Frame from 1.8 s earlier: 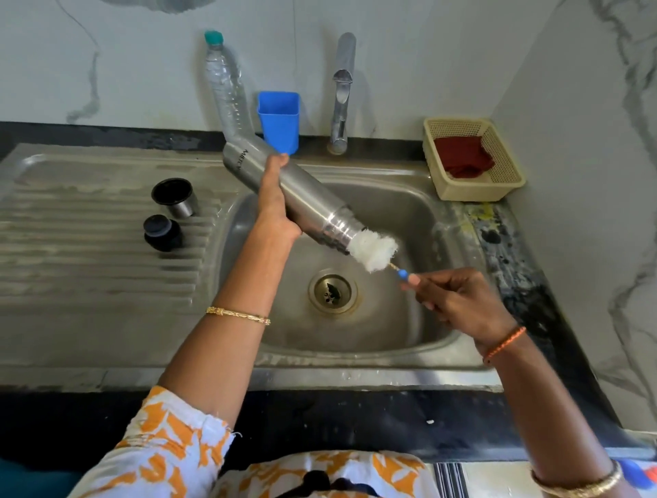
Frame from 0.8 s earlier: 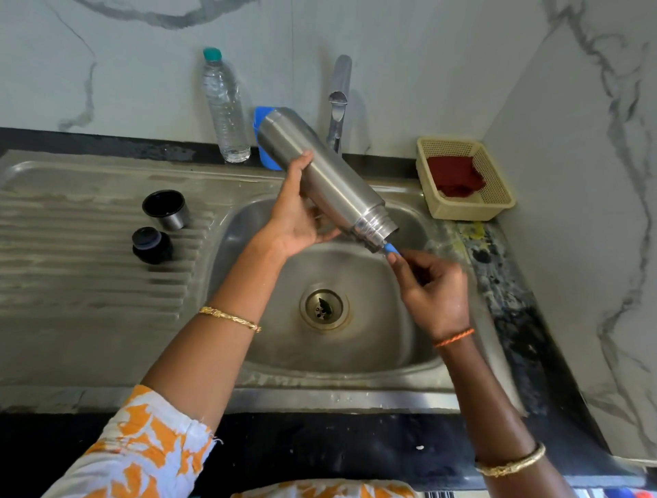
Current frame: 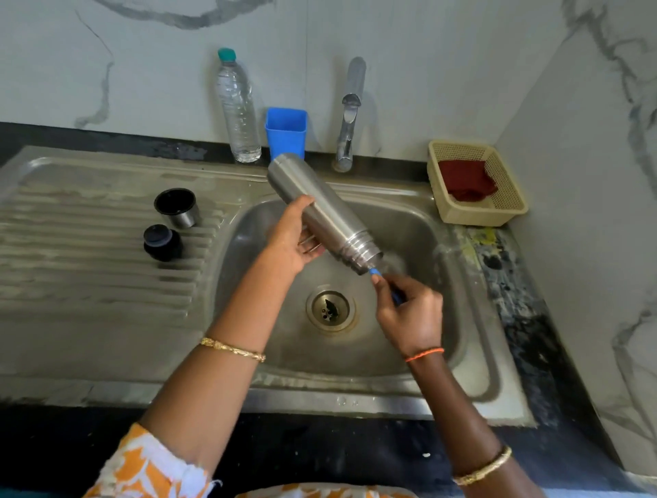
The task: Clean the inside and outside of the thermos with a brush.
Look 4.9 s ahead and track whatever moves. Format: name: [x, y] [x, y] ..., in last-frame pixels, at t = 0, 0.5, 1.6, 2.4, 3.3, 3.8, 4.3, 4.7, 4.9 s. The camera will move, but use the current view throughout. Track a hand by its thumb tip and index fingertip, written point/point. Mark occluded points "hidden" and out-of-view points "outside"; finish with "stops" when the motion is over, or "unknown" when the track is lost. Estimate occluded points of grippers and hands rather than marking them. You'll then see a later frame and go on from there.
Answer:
stainless steel thermos: [324, 214] [302, 214] [338, 202] [333, 213] [292, 183] [296, 201] [299, 196] [292, 229] [297, 210]
blue and white bottle brush: [373, 270] [359, 275] [385, 275] [368, 277] [332, 256] [334, 255] [321, 264] [328, 288] [322, 272]
left hand: [321, 197]/[315, 215] [322, 192]/[316, 214] [351, 187]/[351, 199] [336, 192]/[330, 215] [309, 165]/[311, 185] [316, 186]/[313, 204] [304, 184]/[321, 198] [313, 193]/[297, 218] [298, 191]/[310, 209]
right hand: [378, 274]/[377, 282] [365, 277]/[361, 295] [390, 272]/[380, 294] [370, 287]/[361, 297] [353, 290]/[342, 305] [349, 284]/[350, 282] [324, 272]/[311, 284] [330, 302]/[333, 307] [331, 276]/[314, 287]

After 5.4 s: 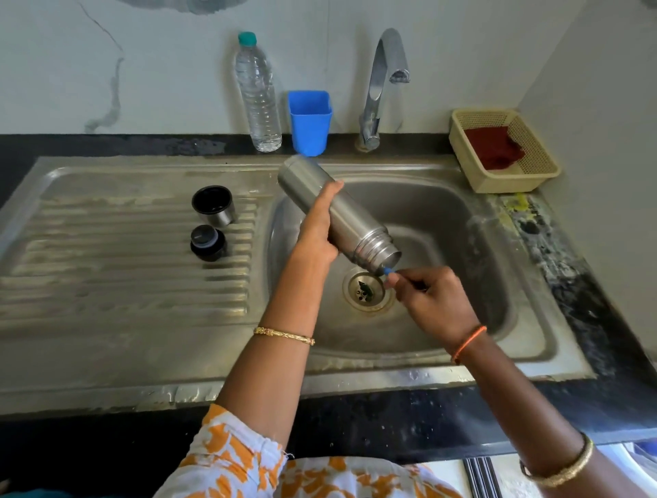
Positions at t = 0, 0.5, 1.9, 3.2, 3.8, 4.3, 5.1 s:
stainless steel thermos: [339, 214] [335, 201] [362, 204] [324, 173] [319, 145] [324, 152] [349, 234]
blue and white bottle brush: [387, 270] [393, 259] [398, 259] [402, 243] [431, 252] [478, 250] [417, 237]
left hand: [350, 183]/[346, 202] [348, 170]/[332, 187] [390, 178]/[371, 201] [343, 150]/[339, 170] [339, 120]/[334, 142] [349, 133]/[334, 147] [322, 211]/[351, 225]
right hand: [391, 272]/[388, 288] [399, 267]/[399, 273] [401, 266]/[402, 280] [433, 277]/[425, 298] [478, 296]/[470, 316] [505, 305]/[497, 315] [410, 237]/[397, 259]

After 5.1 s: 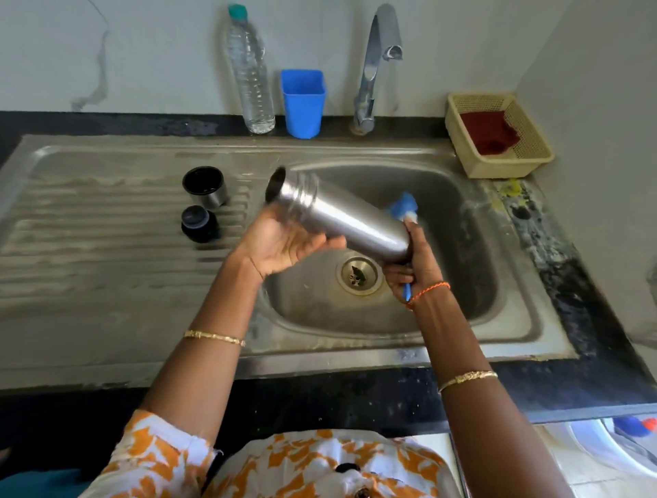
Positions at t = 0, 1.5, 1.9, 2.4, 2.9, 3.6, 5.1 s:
stainless steel thermos: [340, 216] [326, 198] [322, 193] [320, 195] [342, 186] [344, 234] [360, 173]
blue and white bottle brush: [409, 220] [419, 173] [418, 164] [400, 157] [393, 171] [390, 161] [368, 129]
left hand: [311, 190]/[342, 205] [362, 194]/[347, 165] [357, 186]/[336, 151] [358, 191]/[332, 151] [363, 187]/[365, 160] [362, 256]/[371, 226] [375, 208]/[374, 143]
right hand: [402, 220]/[389, 242] [447, 215]/[440, 200] [451, 203]/[440, 190] [431, 199]/[420, 182] [405, 214]/[392, 204] [425, 201]/[415, 184] [440, 151]/[425, 147]

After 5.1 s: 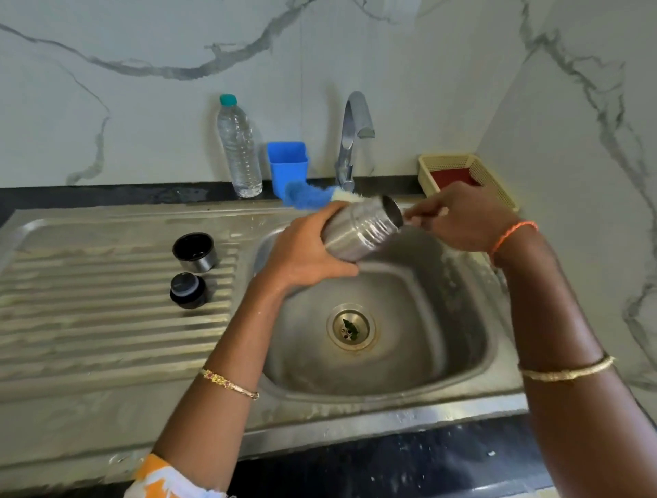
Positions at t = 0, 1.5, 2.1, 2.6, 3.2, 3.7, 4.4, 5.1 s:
stainless steel thermos: [344, 236] [307, 237] [312, 237] [312, 233] [331, 244] [334, 256] [330, 247] [313, 254]
blue and white bottle brush: [349, 197] [383, 269] [342, 262] [347, 264] [406, 242] [416, 223] [318, 251] [366, 259]
left hand: [361, 268]/[355, 208] [323, 224]/[302, 209] [294, 217]/[294, 212] [292, 223]/[299, 212] [294, 231]/[308, 206] [277, 216]/[287, 226] [279, 220]/[283, 223] [267, 226]/[271, 231]
right hand: [416, 215]/[401, 210] [407, 320]/[410, 292] [378, 316]/[370, 290] [383, 321]/[371, 296] [425, 261]/[397, 284] [395, 246]/[400, 254] [352, 301]/[343, 274] [386, 307]/[383, 283]

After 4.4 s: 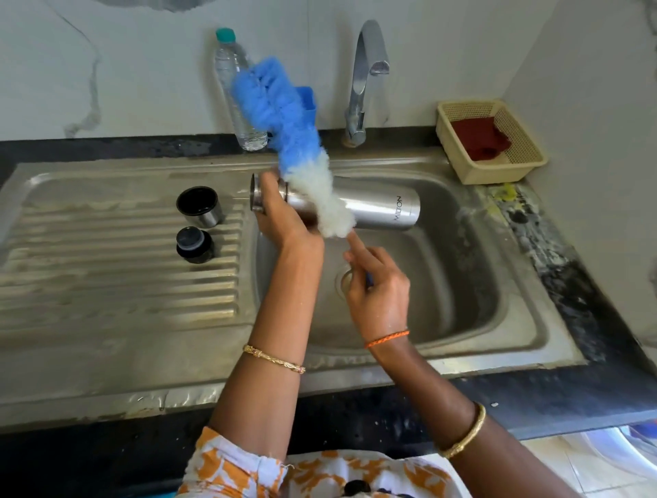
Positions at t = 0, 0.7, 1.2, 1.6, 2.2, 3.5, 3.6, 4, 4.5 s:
stainless steel thermos: [338, 200] [320, 208] [328, 203] [310, 205] [328, 209] [320, 202] [316, 202] [332, 210] [335, 215]
blue and white bottle brush: [325, 203] [377, 214] [334, 222] [425, 213] [409, 184] [331, 185] [372, 201] [345, 193] [388, 207]
left hand: [284, 170]/[288, 174] [271, 177]/[275, 184] [262, 181]/[280, 189] [250, 171]/[261, 181] [269, 167]/[281, 179] [305, 168]/[297, 161] [287, 170]/[285, 161] [306, 172]/[300, 168] [285, 166]/[299, 155]
right hand: [360, 256]/[351, 228] [396, 264]/[394, 238] [373, 270]/[364, 245] [438, 257]/[439, 246] [392, 219]/[390, 220] [360, 253]/[355, 215] [391, 258]/[389, 225] [380, 262]/[372, 217] [419, 225]/[392, 253]

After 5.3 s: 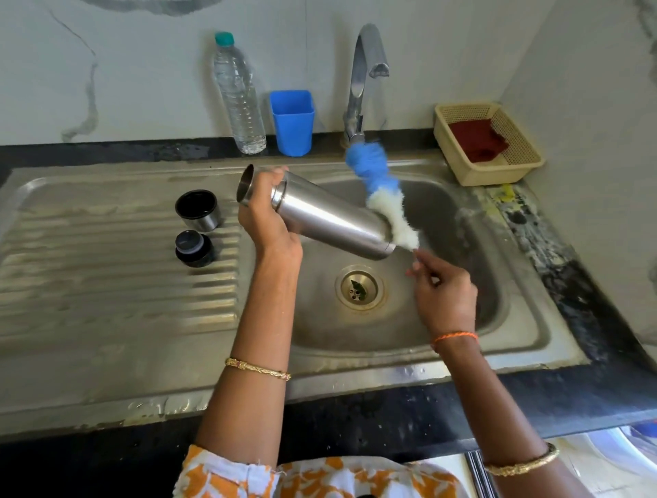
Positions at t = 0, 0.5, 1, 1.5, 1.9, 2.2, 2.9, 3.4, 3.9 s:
stainless steel thermos: [318, 214] [321, 212] [323, 213] [315, 216] [339, 220] [339, 228] [323, 225] [319, 230] [342, 236]
blue and white bottle brush: [396, 222] [387, 223] [381, 207] [391, 225] [396, 214] [411, 201] [351, 216] [339, 211] [402, 304]
left hand: [288, 171]/[289, 170] [301, 179]/[295, 174] [291, 183]/[288, 175] [289, 184]/[289, 176] [297, 168]/[298, 168] [284, 192]/[293, 197] [305, 198]/[295, 188] [304, 203]/[297, 185] [300, 200]/[307, 180]
right hand: [419, 264]/[415, 247] [406, 264]/[401, 244] [403, 253]/[397, 226] [403, 269]/[405, 252] [407, 227]/[393, 254] [417, 226]/[408, 247] [383, 272]/[371, 238] [378, 267]/[363, 235] [426, 245]/[380, 285]

